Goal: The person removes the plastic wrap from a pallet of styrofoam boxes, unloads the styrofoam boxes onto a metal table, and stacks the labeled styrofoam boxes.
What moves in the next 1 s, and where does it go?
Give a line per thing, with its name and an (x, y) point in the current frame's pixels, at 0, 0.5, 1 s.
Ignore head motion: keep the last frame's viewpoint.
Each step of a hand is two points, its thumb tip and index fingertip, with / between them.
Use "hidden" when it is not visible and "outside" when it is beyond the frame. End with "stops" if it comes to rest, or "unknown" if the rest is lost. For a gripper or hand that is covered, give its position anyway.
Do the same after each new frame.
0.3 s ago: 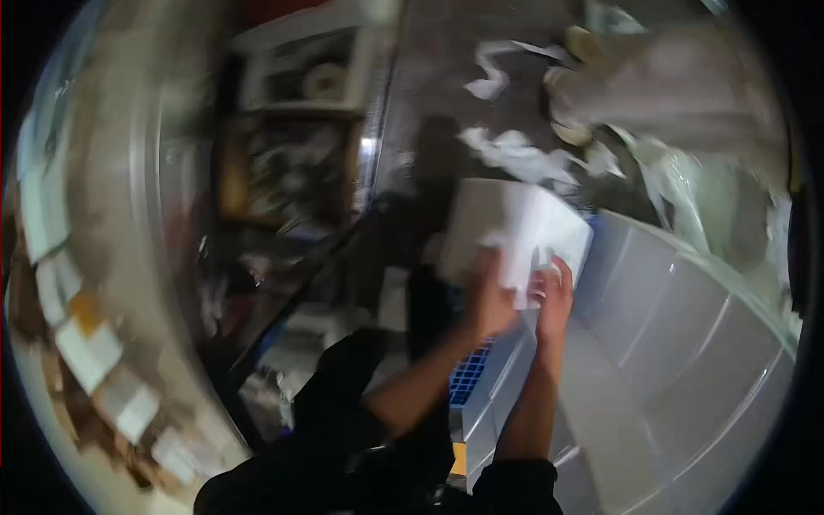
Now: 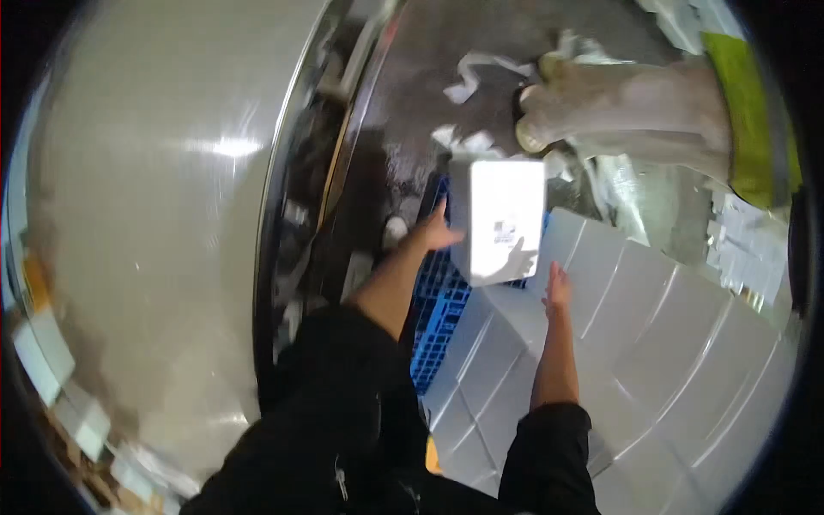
white styrofoam box with shipping label: (497, 220) (506, 217) (548, 450)
left hand: (467, 222)/(448, 188) (504, 179)/(486, 156) outside
right hand: (549, 265)/(549, 267) (518, 257)/(508, 259) (570, 463)/(566, 447)

